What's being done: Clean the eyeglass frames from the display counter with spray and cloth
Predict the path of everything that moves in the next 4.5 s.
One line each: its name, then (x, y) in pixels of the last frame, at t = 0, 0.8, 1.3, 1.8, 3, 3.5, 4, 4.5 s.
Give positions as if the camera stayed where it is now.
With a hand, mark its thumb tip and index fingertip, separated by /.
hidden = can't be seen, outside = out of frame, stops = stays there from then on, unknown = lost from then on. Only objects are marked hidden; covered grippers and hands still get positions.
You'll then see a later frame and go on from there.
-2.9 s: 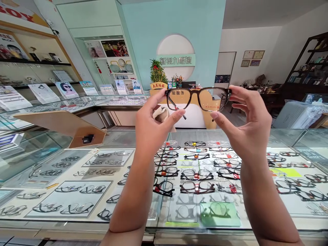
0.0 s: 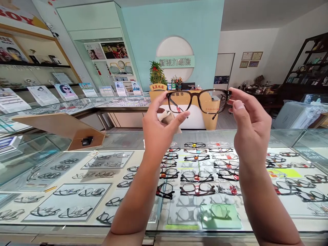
dark tortoiseshell eyeglasses: (197, 101) (198, 101) (202, 104) (207, 106) (207, 107) (205, 109) (211, 97) (212, 100)
beige cleaning cloth: (166, 118) (167, 119) (171, 121) (173, 122) (174, 122) (173, 126) (185, 138) (191, 144)
left hand: (188, 113)/(170, 93) (189, 113)/(168, 91) (196, 117)/(169, 91) (199, 119)/(172, 93) (201, 120)/(172, 92) (206, 126)/(169, 93) (189, 106)/(190, 106) (190, 105)/(204, 121)
right hand: (237, 104)/(227, 90) (239, 102)/(231, 92) (241, 98)/(235, 94) (247, 95)/(239, 98) (247, 95)/(238, 97) (240, 97)/(232, 100) (211, 114)/(210, 105) (209, 122)/(205, 116)

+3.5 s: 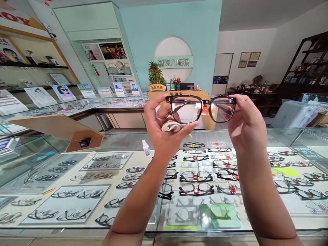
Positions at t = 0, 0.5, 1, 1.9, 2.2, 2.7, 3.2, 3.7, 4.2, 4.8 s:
dark tortoiseshell eyeglasses: (202, 109) (209, 97) (210, 101) (193, 151) (196, 166) (193, 168) stops
black and clear eyeglasses: (196, 159) (196, 159) (196, 159) (196, 159) (196, 159) (196, 159) (196, 159) (191, 162) (186, 152) (186, 157)
beige cleaning cloth: (171, 126) (183, 138) (189, 144) (163, 146) (165, 147) (167, 148) (167, 148) (168, 148) (174, 153) hidden
left hand: (204, 126)/(167, 94) (187, 107)/(188, 106) (188, 106)/(202, 121) (171, 141)/(167, 143) (173, 143)/(169, 146) (174, 144)/(170, 147) (174, 144)/(171, 148) (175, 144)/(171, 148) (185, 149)/(183, 151) (185, 156)/(188, 152)
right hand: (237, 97)/(229, 100) (209, 114)/(208, 106) (207, 123)/(203, 116) (198, 154)/(197, 154) (197, 162)/(197, 162) (195, 171)/(198, 172) (193, 169)/(197, 171) (194, 163)/(195, 161) (191, 157)/(190, 149) (193, 153)/(190, 152)

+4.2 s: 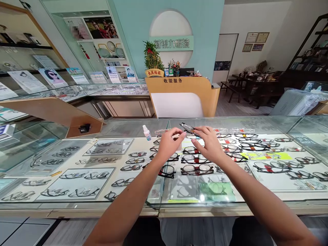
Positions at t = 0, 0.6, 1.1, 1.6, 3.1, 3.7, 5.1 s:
black and clear eyeglasses: (190, 129) (191, 131) (198, 135) (200, 134) (192, 135) (207, 124) (214, 120)
beige cleaning cloth: (175, 136) hidden hidden (169, 136) (173, 134) (170, 132) (155, 137)
left hand: (185, 132)/(184, 135) (186, 139)/(189, 135) (187, 141)/(193, 139) (178, 129)/(179, 127) (183, 131)/(175, 129) (180, 130)/(171, 128) (152, 124)/(149, 127)
right hand: (192, 140)/(191, 132) (195, 136)/(191, 135) (197, 133)/(198, 134) (202, 135)/(203, 135) (193, 139)/(195, 142) (207, 126)/(207, 128) (214, 122)/(213, 122)

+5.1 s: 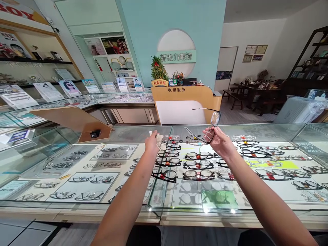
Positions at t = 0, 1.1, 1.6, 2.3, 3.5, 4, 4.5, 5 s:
black and clear eyeglasses: (212, 126) (216, 131) (210, 132) (199, 137) (198, 138) (199, 138) stops
beige cleaning cloth: (159, 142) (174, 147) (178, 151) (178, 152) (170, 143) hidden hidden hidden
small white spray bottle: (151, 137) (178, 135) (180, 138) (178, 139) (169, 132) (148, 134) (151, 137) (153, 138)
left hand: (157, 130)/(154, 133) (175, 128)/(179, 131) (177, 129)/(181, 132) (175, 129)/(183, 140) (175, 130)/(174, 131) (153, 134)/(150, 135) (156, 140)/(153, 139) (148, 127)/(143, 134)
right hand: (213, 128)/(212, 129) (218, 129)/(215, 131) (212, 132)/(209, 132) (199, 140)/(200, 141) (199, 140)/(200, 141) (200, 140)/(202, 141) stops

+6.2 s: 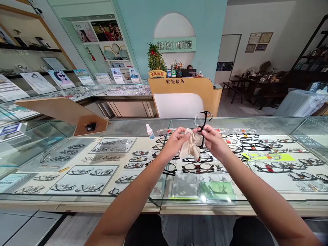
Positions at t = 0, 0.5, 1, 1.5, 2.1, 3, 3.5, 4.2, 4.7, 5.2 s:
black and clear eyeglasses: (202, 128) (200, 130) (200, 130) (206, 109) (213, 87) (212, 89) (212, 88) (208, 90) (209, 98) (207, 108)
beige cleaning cloth: (191, 144) (191, 149) (194, 149) (199, 133) (208, 112) (203, 112) (206, 112) (205, 114) (193, 109) (191, 111)
left hand: (192, 134)/(188, 135) (198, 143)/(197, 134) (201, 148)/(200, 140) (211, 131)/(203, 128) (213, 93)/(213, 95) (212, 104)/(211, 106) (210, 94)/(212, 100) (212, 96)/(213, 101) (194, 86)/(202, 97) (198, 93)/(194, 100)
right hand: (201, 130)/(204, 132) (201, 132)/(202, 134) (201, 131)/(202, 134) (209, 112)/(210, 114) (215, 90)/(216, 96) (214, 87)/(212, 95) (212, 88)/(212, 97) (211, 90)/(207, 96) (212, 97)/(211, 104) (207, 104)/(209, 111)

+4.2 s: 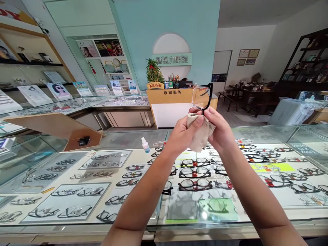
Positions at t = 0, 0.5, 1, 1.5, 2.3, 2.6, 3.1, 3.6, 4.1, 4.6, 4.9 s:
black and clear eyeglasses: (201, 109) (202, 118) (201, 126) (202, 127) (202, 128) (202, 127) (203, 126) (201, 127) (199, 122) (203, 122) (205, 125)
beige cleaning cloth: (199, 132) (188, 127) (185, 129) (190, 128) (188, 129) (190, 127) (190, 127) (188, 128) (183, 123) (175, 120) (178, 120)
left hand: (205, 116)/(206, 118) (187, 107)/(196, 114) (191, 113)/(189, 117) (202, 119)/(194, 120) (191, 110)/(191, 122) (204, 124)/(194, 118) (203, 126)/(195, 116) (199, 124)/(194, 118) (171, 102)/(177, 109) (197, 129)/(187, 98) (200, 132)/(193, 102)
right hand: (203, 110)/(200, 115) (204, 117)/(204, 123) (200, 123)/(203, 129) (200, 128)/(202, 134) (201, 125)/(200, 132) (200, 125)/(199, 131) (202, 123)/(200, 129) (201, 122)/(200, 129) (200, 120)/(200, 127) (204, 118)/(205, 126) (206, 121)/(208, 131)

